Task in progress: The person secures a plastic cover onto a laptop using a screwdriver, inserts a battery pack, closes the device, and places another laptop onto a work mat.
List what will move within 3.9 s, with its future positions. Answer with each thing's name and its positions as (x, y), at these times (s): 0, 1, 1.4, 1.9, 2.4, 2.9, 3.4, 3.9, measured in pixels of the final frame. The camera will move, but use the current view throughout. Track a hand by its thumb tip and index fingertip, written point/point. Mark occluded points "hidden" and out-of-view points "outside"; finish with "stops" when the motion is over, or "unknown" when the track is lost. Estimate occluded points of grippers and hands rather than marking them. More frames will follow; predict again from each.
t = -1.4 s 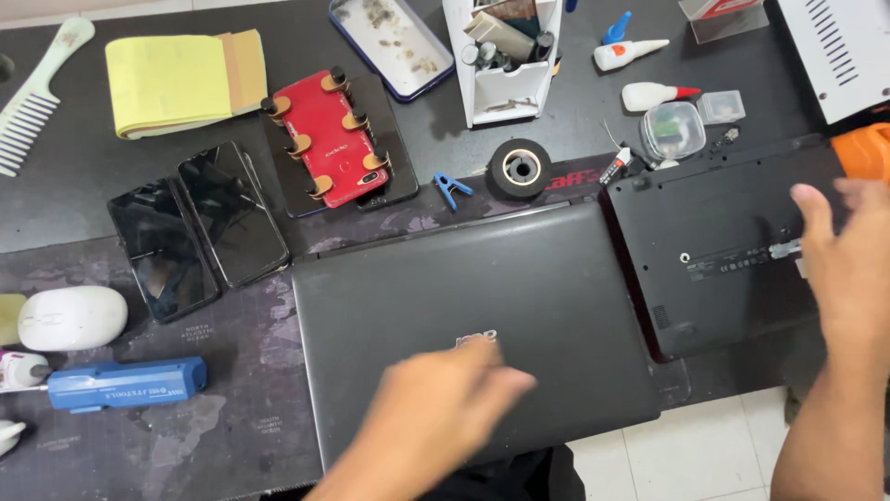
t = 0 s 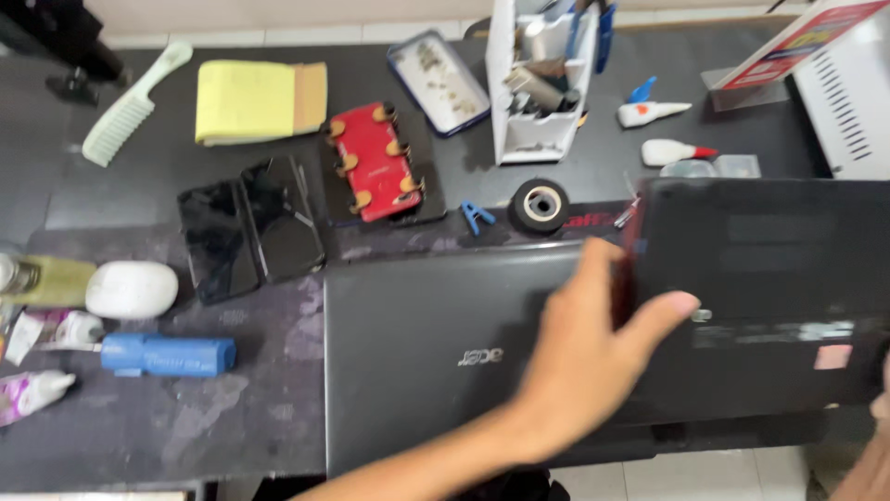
red Acer laptop with black underside: (765, 299) (531, 378) (494, 409) (495, 401) (501, 405) (518, 391) (603, 394) (704, 362)
black Acer laptop: (484, 356) (484, 356) (484, 356) (484, 356) (484, 356) (524, 368) (595, 375) (686, 351)
left hand: (674, 302)/(627, 275) (330, 428)/(297, 383) (314, 479)/(335, 462) (330, 478)/(370, 442) (355, 410)/(353, 379) (412, 384)/(383, 382) (490, 391)/(444, 388) (585, 357)/(534, 348)

